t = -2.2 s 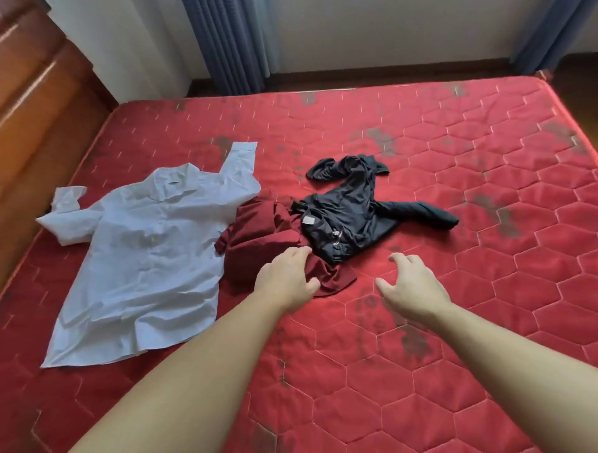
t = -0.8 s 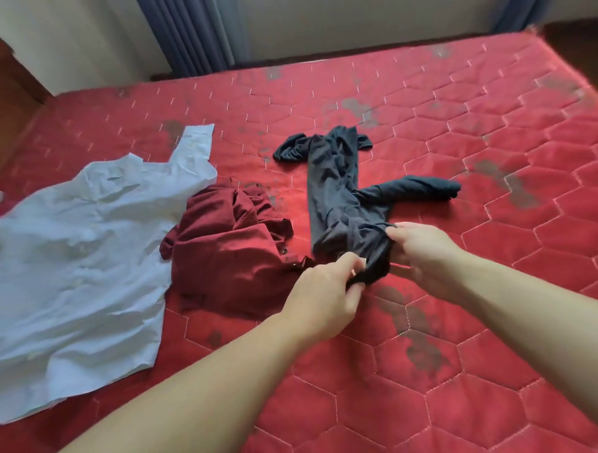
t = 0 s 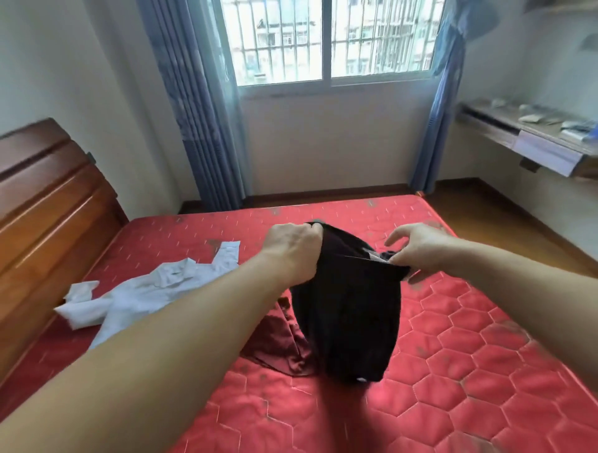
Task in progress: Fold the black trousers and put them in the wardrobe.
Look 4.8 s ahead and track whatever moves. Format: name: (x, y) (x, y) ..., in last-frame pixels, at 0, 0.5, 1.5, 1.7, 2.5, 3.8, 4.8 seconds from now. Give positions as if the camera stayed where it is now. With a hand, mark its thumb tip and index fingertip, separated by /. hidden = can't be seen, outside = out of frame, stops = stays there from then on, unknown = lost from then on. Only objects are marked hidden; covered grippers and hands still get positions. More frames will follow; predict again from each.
black long-sleeved garment: (349, 306) (356, 317) (417, 285) (416, 278) (425, 288) (445, 264) (414, 256)
left hand: (311, 249)/(313, 236) (336, 189)/(362, 159) (319, 197)/(332, 199) (318, 176)/(327, 177) (339, 176)/(351, 172) (446, 132)/(454, 143) (389, 181)/(410, 171)
right hand: (389, 268)/(383, 248) (386, 209)/(386, 217) (512, 189)/(490, 193) (518, 176)/(507, 181) (513, 178)/(504, 196) (453, 132)/(448, 141) (476, 183)/(483, 183)

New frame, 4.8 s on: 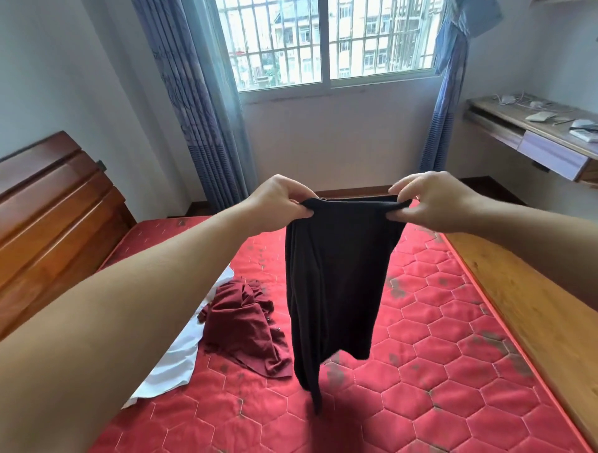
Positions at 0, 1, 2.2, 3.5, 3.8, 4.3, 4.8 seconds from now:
black long-sleeved garment: (338, 280) (320, 296) (344, 349) (348, 369) (347, 357) (354, 349) (359, 358)
left hand: (307, 214)/(323, 205) (289, 250)/(289, 246) (322, 410)/(329, 414) (314, 362)/(308, 352) (325, 363)/(324, 337) (349, 365)/(354, 336) (351, 345)/(346, 333)
right hand: (388, 216)/(397, 215) (382, 230)/(387, 233) (388, 441)/(388, 442) (321, 351)/(321, 351) (311, 333)/(319, 329) (344, 297)/(338, 297) (355, 314)/(356, 314)

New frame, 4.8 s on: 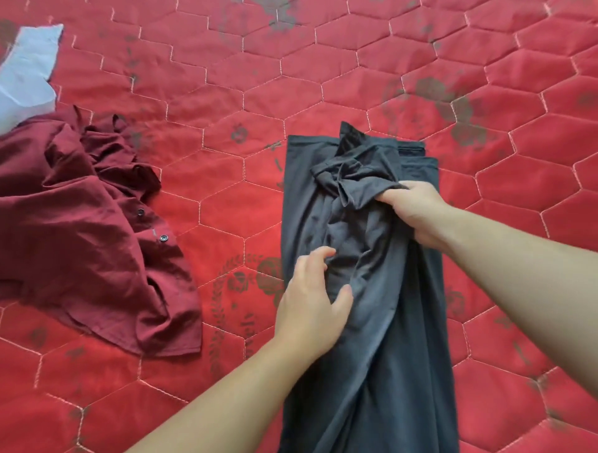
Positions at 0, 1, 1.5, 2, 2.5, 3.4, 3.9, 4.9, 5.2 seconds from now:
black long-sleeved garment: (369, 308) (368, 291) (366, 306) (358, 366) (342, 385) (347, 424) (349, 450) outside outside
left hand: (350, 282)/(339, 249) (318, 261)/(313, 268) (301, 258)/(299, 281) (288, 314)/(281, 332) (237, 324)/(235, 347) outside outside outside outside
right hand: (363, 194)/(365, 194) (355, 144)/(352, 146) (369, 177)/(369, 189) (294, 384)/(300, 387) (268, 452)/(265, 446) outside outside outside outside

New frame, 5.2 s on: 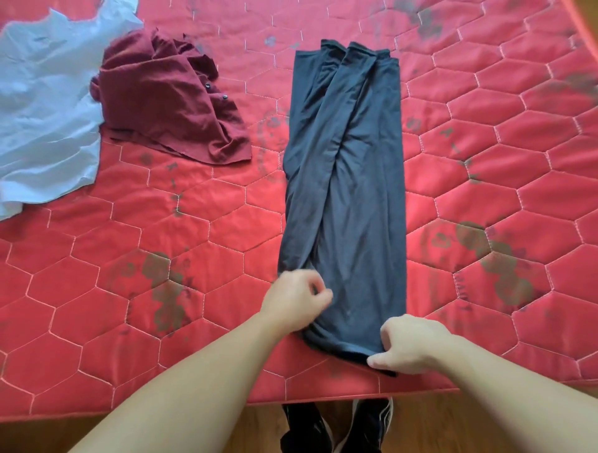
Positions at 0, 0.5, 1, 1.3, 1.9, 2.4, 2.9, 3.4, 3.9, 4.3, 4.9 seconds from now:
black long-sleeved garment: (344, 191) (343, 190) (342, 173) (347, 165) (350, 154) (347, 149) (347, 208) (346, 228) (342, 236) (342, 236) (339, 220)
left hand: (329, 294)/(322, 299) (302, 239)/(286, 244) (301, 165)/(291, 167) (312, 110)/(296, 115) (348, 65)/(333, 63) (336, 48)/(335, 36) (307, 156)/(319, 149) (319, 188)/(325, 171) (304, 279)/(311, 244) (315, 354)/(306, 293) (290, 312)/(289, 310)
right hand: (371, 352)/(389, 350) (334, 223)/(342, 231) (324, 155)/(339, 174) (362, 111)/(380, 111) (356, 64)/(374, 51) (366, 53)/(370, 47) (388, 166)/(384, 150) (371, 206)/(370, 180) (367, 293)/(368, 265) (381, 409)/(372, 351) (378, 301)/(371, 303)

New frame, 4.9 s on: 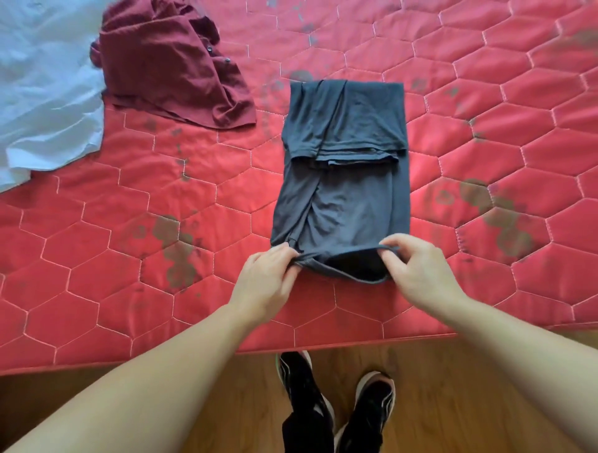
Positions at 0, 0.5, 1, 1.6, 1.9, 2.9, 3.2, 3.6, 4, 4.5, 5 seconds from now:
black long-sleeved garment: (344, 182) (345, 181) (348, 164) (343, 172) (343, 168) (345, 165) (346, 166) (346, 162) (346, 158) (345, 154) (340, 153)
left hand: (299, 263)/(297, 262) (315, 217)/(303, 225) (302, 164)/(305, 165) (319, 176)/(326, 173) (315, 163)/(319, 161) (318, 151)/(308, 132) (315, 132)/(292, 120) (301, 132)/(299, 108) (342, 156)/(341, 152) (295, 213)/(317, 194) (291, 171)/(297, 172)
right hand: (383, 249)/(377, 252) (376, 269)/(390, 268) (394, 163)/(395, 177) (385, 181)/(380, 182) (378, 169)/(378, 171) (379, 129)/(389, 134) (372, 129)/(376, 130) (396, 129)/(399, 118) (365, 163)/(366, 152) (384, 191)/(376, 194) (403, 158)/(410, 165)

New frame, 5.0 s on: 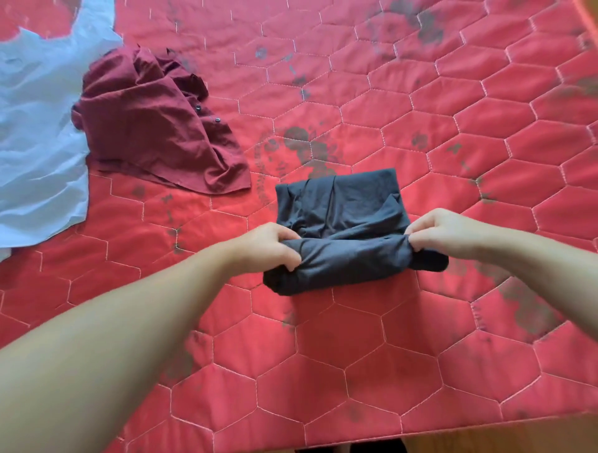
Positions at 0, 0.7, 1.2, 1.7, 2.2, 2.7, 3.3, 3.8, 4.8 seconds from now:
black long-sleeved garment: (344, 234) (347, 216) (341, 212) (337, 211) (337, 220) (328, 237) hidden hidden hidden
left hand: (293, 265)/(300, 262) (284, 195)/(291, 192) (284, 193)/(280, 192) (337, 214)/(326, 187) (322, 221)/(284, 216) (303, 214)/(328, 231) unknown
right hand: (414, 246)/(422, 253) (396, 196)/(387, 187) (390, 181)/(389, 182) (353, 223)/(353, 198) (357, 233)/(372, 249) (330, 235)/(330, 221) unknown

